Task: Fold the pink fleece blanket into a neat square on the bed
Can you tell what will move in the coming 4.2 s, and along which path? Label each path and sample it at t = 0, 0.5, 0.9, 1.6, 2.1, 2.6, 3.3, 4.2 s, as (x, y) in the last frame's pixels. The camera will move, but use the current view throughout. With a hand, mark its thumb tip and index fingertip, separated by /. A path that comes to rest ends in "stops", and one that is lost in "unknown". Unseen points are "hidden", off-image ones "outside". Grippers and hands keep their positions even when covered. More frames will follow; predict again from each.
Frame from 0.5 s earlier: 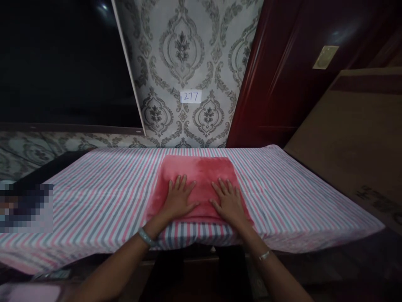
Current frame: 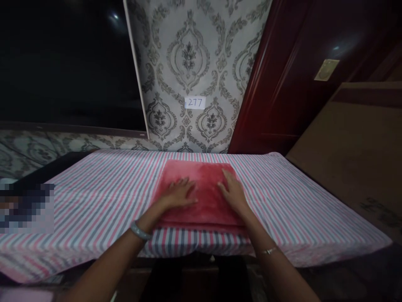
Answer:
left hand: (198, 199)/(196, 181) (186, 171)/(183, 165) (183, 169)/(182, 164) (202, 179)/(198, 170) (183, 183)/(179, 173) (200, 205)/(193, 189) (192, 174)/(188, 165) (193, 176)/(189, 167)
right hand: (218, 183)/(220, 171) (214, 173)/(216, 167) (215, 172)/(216, 167) (216, 172)/(216, 167) (219, 172)/(218, 166) (218, 192)/(217, 181) (202, 170)/(203, 162) (209, 186)/(211, 175)

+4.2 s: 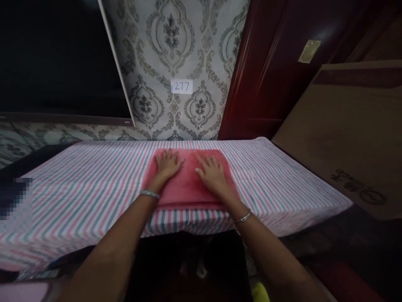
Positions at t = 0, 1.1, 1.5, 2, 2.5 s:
left hand: (182, 161)/(178, 153) (153, 186)/(145, 175) (152, 185)/(146, 175) (153, 202)/(144, 181) (144, 207)/(150, 186)
right hand: (198, 169)/(200, 159) (226, 191)/(230, 179) (228, 191)/(232, 179) (225, 208)/(228, 190) (231, 203)/(227, 187)

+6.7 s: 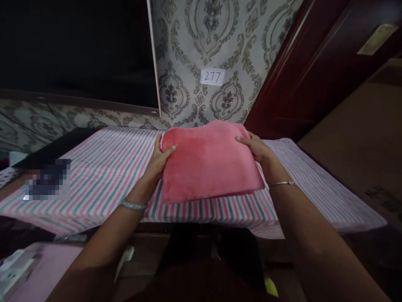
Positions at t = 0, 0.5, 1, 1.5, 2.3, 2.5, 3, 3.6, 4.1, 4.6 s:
pink fleece blanket: (210, 162) (205, 175) (207, 172) (210, 175) (218, 185) (228, 193) (230, 186) (223, 181) (222, 183) (226, 186)
left hand: (177, 147)/(164, 136) (184, 172)/(182, 167) (186, 177)/(188, 172) (193, 180)/(193, 175) (186, 185)/(193, 188) (176, 173)/(181, 170) (181, 163)/(180, 159) (192, 198)/(187, 193) (184, 195)/(174, 184) (189, 196)/(183, 184)
right hand: (234, 139)/(234, 133) (254, 193)/(250, 188) (240, 195)/(247, 179) (261, 200)/(263, 195) (244, 199)/(239, 189) (263, 207)/(253, 198) (270, 193)/(263, 181) (259, 183)/(259, 181) (256, 183)/(255, 179) (196, 207)/(190, 183)

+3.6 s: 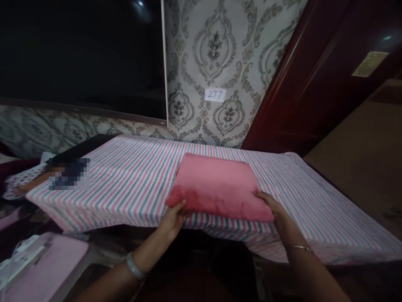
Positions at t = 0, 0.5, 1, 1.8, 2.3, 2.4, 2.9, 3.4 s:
left hand: (188, 199)/(184, 195) (181, 196)/(173, 186) (185, 197)/(180, 185) (180, 175)/(181, 173) unknown
right hand: (255, 192)/(256, 190) (253, 192)/(253, 189) (192, 210)/(187, 186) (193, 196)/(192, 186) (183, 179)/(181, 178) (192, 177)/(191, 175) (179, 171)/(184, 167) (191, 173)/(189, 158)

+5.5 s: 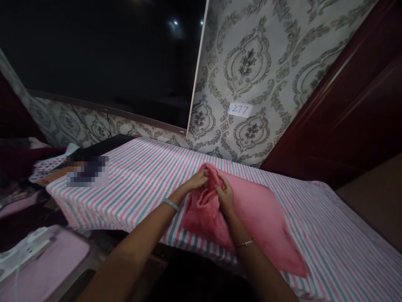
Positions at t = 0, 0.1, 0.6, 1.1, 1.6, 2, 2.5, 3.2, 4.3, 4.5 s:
right hand: (216, 186)/(216, 174) (216, 186)/(216, 174) (216, 186)/(216, 175) (210, 185)/(211, 174) (207, 185)/(208, 174) (207, 183)/(209, 172) (209, 190)/(207, 180) (211, 208)/(199, 206) (231, 200)/(228, 194) (230, 200)/(230, 195)

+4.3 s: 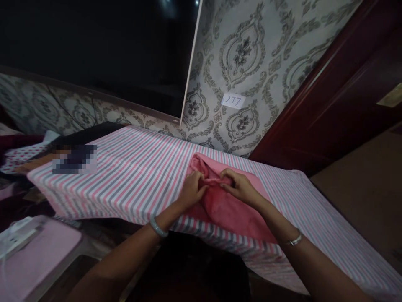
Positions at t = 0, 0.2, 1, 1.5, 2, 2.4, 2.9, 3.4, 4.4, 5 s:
left hand: (208, 184)/(204, 183) (206, 187)/(202, 185) (206, 191)/(202, 192) (205, 208)/(202, 203) (194, 201)/(187, 209) (200, 197)/(194, 199) (204, 196)/(200, 199) (208, 194)/(205, 200) (197, 192)/(196, 200) (187, 191)/(186, 191)
right hand: (221, 184)/(218, 179) (221, 184)/(221, 180) (214, 190)/(214, 191) (203, 195)/(205, 198) (206, 183)/(202, 173) (206, 173)/(199, 167) (204, 162)/(193, 163) (208, 159)/(201, 160) (196, 158)/(197, 161) (208, 165)/(204, 155)

